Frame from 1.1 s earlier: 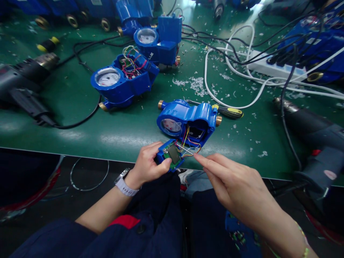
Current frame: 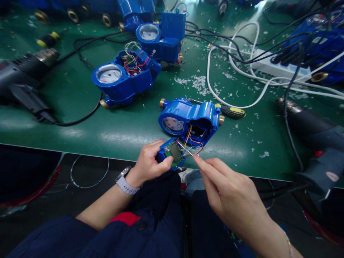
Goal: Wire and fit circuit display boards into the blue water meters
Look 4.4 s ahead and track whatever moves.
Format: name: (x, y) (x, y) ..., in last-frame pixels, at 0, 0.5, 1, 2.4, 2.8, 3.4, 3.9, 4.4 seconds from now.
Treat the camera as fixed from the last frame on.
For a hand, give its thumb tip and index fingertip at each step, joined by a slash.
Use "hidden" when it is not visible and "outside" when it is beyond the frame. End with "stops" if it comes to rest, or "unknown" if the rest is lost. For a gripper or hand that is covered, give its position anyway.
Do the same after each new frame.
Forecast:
green LCD circuit board in blue holder: (173, 154) (170, 155) hidden (169, 163) (168, 165) (167, 159) (169, 158) (171, 156)
green-handled screwdriver: (194, 156) (197, 151) (198, 151) (202, 152) (201, 156) (225, 147) (197, 169) (191, 178)
right hand: (205, 171)/(193, 156) (205, 160)/(190, 153) (204, 158)/(191, 153) (227, 158)/(203, 156) (218, 161)/(200, 162) (230, 163)/(215, 144) (206, 185)/(189, 167) (190, 187)/(186, 163)

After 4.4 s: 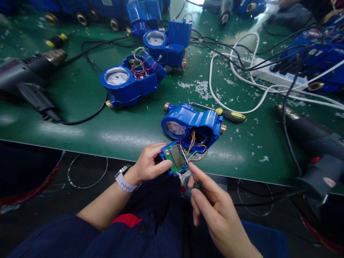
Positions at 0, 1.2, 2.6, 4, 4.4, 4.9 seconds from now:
green-handled screwdriver: (195, 179) (200, 173) (205, 175) (210, 167) (212, 167) (202, 179)
left hand: (174, 162)/(173, 159) (170, 159)/(166, 161) (172, 160)/(166, 165) (172, 158)/(167, 163) (171, 156)/(167, 160) (173, 157)/(168, 160)
right hand: (193, 188)/(190, 164) (199, 180)/(186, 160) (201, 176)/(191, 159) (207, 172)/(192, 156) (214, 171)/(197, 158) (200, 181)/(191, 161)

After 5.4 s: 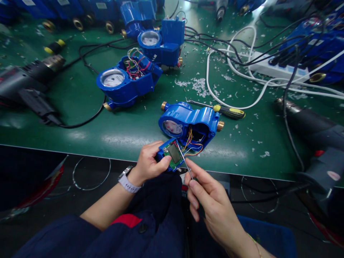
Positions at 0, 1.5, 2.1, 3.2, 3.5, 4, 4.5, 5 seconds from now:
green-handled screwdriver: (192, 179) (185, 172) (187, 176) (199, 182) (198, 183) (195, 182) (190, 183) (188, 179)
right hand: (189, 179)/(186, 158) (182, 171)/(183, 155) (185, 174)/(184, 158) (200, 179)/(186, 163) (196, 182)/(188, 162) (192, 181)/(186, 162) (187, 177)/(183, 161) (185, 175)/(181, 160)

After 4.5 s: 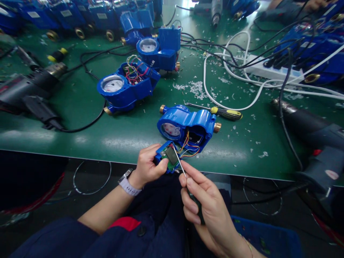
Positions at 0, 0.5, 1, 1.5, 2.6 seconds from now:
green LCD circuit board in blue holder: (170, 157) (170, 157) (169, 156) (171, 158) (189, 162)
green-handled screwdriver: (188, 183) (186, 180) (181, 188) (193, 180) (234, 156)
left hand: (166, 157)/(164, 162) (167, 157)/(165, 162) (166, 154)/(163, 161) (166, 156)/(164, 161) (185, 172)/(188, 154)
right hand: (185, 178)/(181, 162) (183, 176)/(179, 161) (183, 190)/(172, 170) (191, 177)/(185, 160) (215, 165)/(206, 151)

